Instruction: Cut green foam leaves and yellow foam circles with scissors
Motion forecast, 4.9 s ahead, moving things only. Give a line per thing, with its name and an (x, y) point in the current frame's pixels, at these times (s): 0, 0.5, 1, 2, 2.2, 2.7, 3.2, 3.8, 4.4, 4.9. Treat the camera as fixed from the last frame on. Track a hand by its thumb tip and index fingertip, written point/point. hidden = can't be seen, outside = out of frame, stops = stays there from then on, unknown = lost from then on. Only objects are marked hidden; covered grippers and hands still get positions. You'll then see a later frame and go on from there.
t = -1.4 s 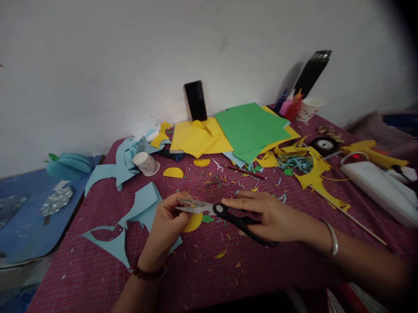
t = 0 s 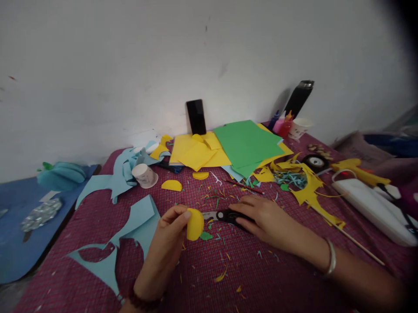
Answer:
yellow foam half-circle: (195, 224) (216, 207) (223, 196) (219, 201) (217, 205) (215, 204) (216, 205) (224, 208) (229, 218) (228, 215)
yellow foam half-circle: (201, 176) (201, 176) (201, 176) (210, 201) (213, 208) hidden hidden hidden hidden hidden
left hand: (192, 212)/(189, 217) (191, 188)/(193, 195) (195, 177)/(199, 174) (213, 202)/(216, 205) (215, 205)/(220, 208) (214, 210)/(220, 208) (216, 204)/(220, 207) (218, 213)/(226, 197) (225, 221)/(234, 210) (218, 222)/(235, 218)
right hand: (237, 221)/(227, 213) (219, 208)/(224, 211) (222, 196)/(226, 198) (221, 199)/(223, 199) (217, 202)/(221, 203) (217, 203)/(221, 204) (216, 203)/(220, 205) (219, 210)/(217, 201) (221, 215)/(223, 219) (225, 211)/(226, 216)

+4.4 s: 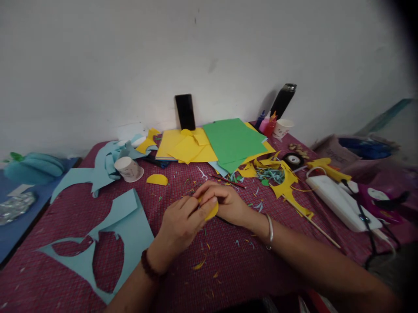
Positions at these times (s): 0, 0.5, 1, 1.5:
yellow foam half-circle: (211, 209) (211, 206) (213, 204) (201, 195)
left hand: (208, 212)/(217, 201) (202, 213)/(217, 208) (209, 205)/(212, 210) (208, 204)/(209, 203)
right hand: (204, 206)/(205, 209) (208, 202)/(208, 206) (210, 199)/(209, 204) (208, 200)/(201, 198)

